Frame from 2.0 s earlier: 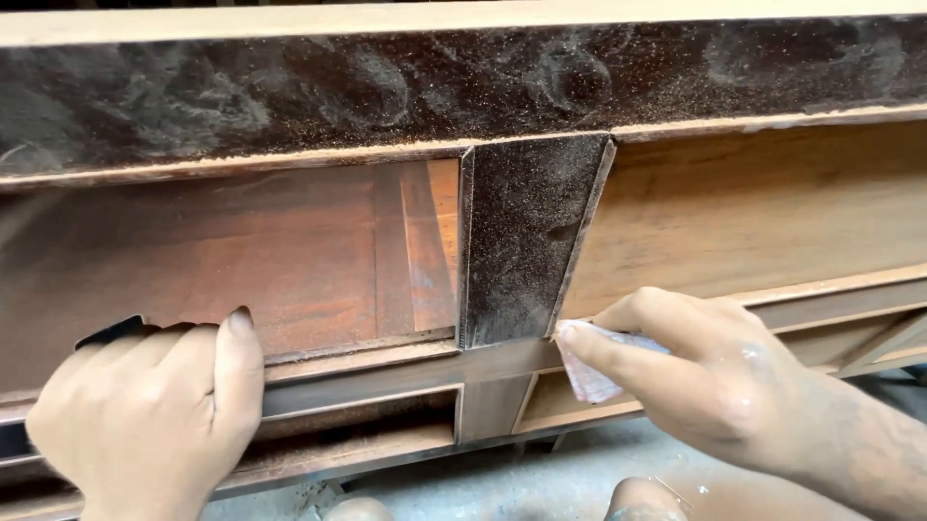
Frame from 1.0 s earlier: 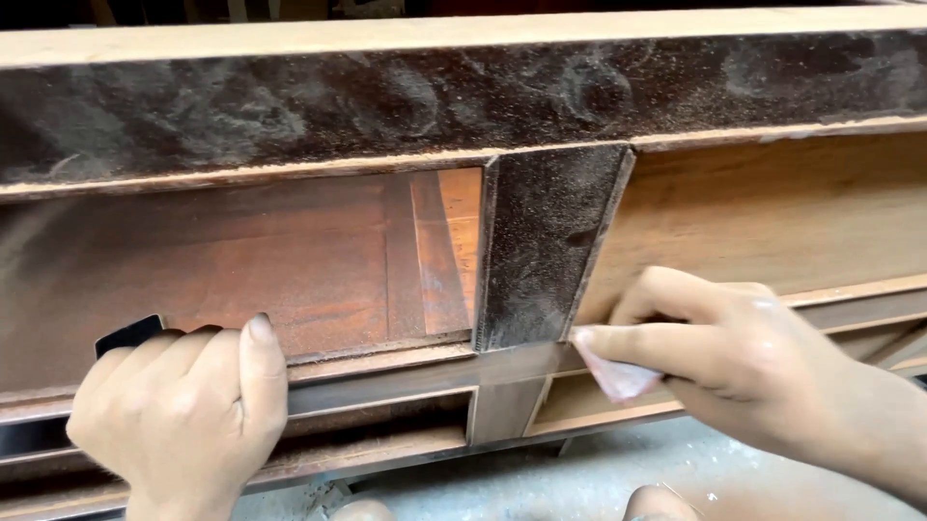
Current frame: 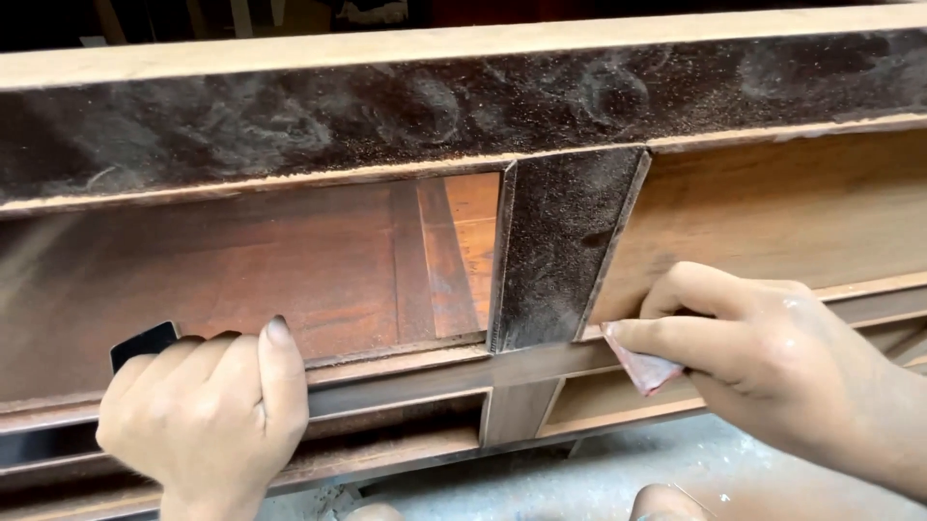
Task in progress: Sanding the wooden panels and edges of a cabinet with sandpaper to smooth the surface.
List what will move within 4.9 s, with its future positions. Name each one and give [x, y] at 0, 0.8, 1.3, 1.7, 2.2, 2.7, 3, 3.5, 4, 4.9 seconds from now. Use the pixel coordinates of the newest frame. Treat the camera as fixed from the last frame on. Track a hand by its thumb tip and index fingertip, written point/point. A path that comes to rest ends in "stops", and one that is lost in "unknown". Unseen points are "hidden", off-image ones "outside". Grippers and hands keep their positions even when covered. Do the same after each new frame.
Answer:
folded piece of sandpaper: [646, 363] [645, 350] [595, 354] [683, 386] [655, 457] outside outside outside [620, 314] [616, 290]
left hand: [252, 318]/[254, 393] [254, 302]/[265, 381] [241, 306]/[251, 383] [257, 333]/[266, 377] [624, 509]/outside outside outside outside [342, 317]/[314, 387] [338, 321]/[314, 393]
right hand: [679, 349]/[603, 342] [654, 340]/[605, 334] [661, 333]/[588, 330] [663, 387]/[653, 358] [621, 466]/[622, 430] outside outside outside [600, 325]/[608, 383] [593, 297]/[587, 311]

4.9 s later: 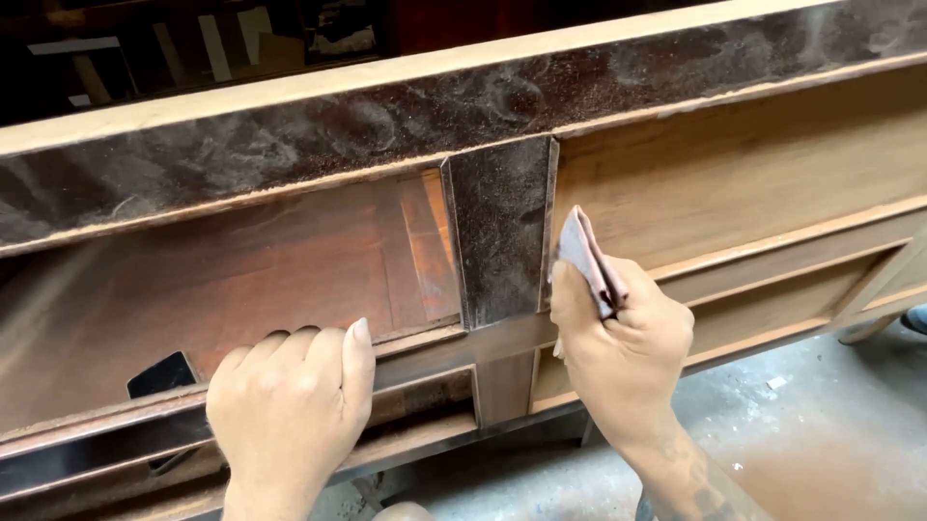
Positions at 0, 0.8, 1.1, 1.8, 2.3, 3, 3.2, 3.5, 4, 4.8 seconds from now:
folded piece of sandpaper: [587, 260] [585, 275] [579, 284] [591, 282] [603, 288] [577, 290] [587, 293] [583, 297] [593, 285] [599, 275]
right hand: [567, 268]/[565, 282] [561, 297]/[569, 329] [554, 293]/[575, 332] [559, 287]/[591, 342] [563, 289]/[582, 340] [555, 297]/[575, 339] [567, 292]/[590, 336] [559, 296]/[576, 332] [565, 292]/[589, 317] [583, 280]/[640, 313]

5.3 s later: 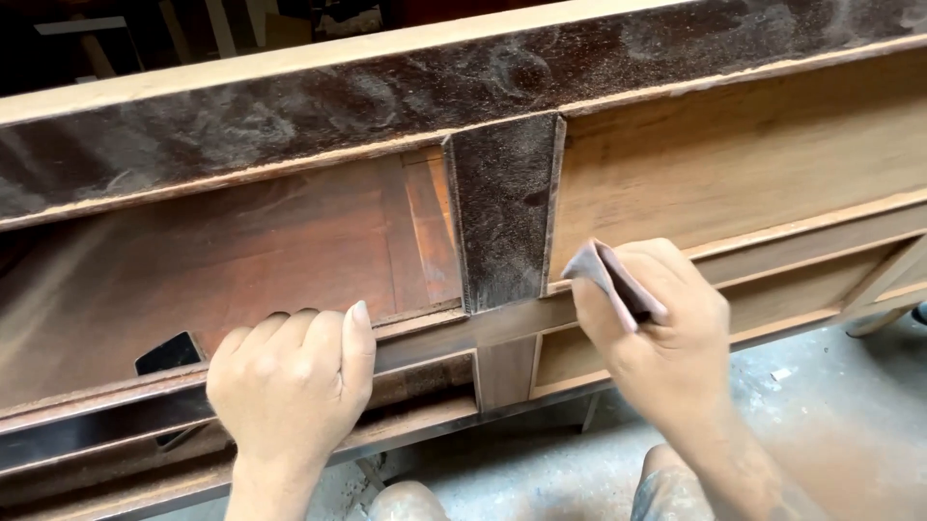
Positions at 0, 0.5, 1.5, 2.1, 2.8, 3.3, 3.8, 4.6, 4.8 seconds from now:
folded piece of sandpaper: [610, 281] [586, 243] [586, 208] [578, 269] [581, 258] [597, 199] [576, 293] [610, 276] [614, 272]
right hand: [582, 273]/[588, 294] [570, 253]/[576, 296] [563, 231]/[559, 214] [560, 269]/[570, 318] [564, 264]/[577, 312] [565, 227]/[568, 267] [562, 286]/[573, 322] [569, 284]/[563, 297] [584, 274]/[580, 297]

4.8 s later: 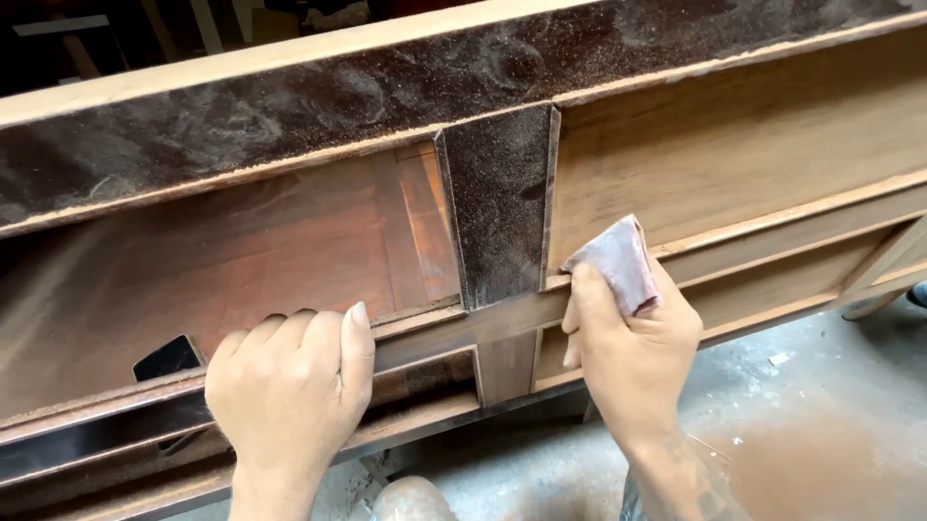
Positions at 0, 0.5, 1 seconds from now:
right hand: [585, 266]/[581, 290] [572, 266]/[562, 278] [578, 267]/[579, 302]

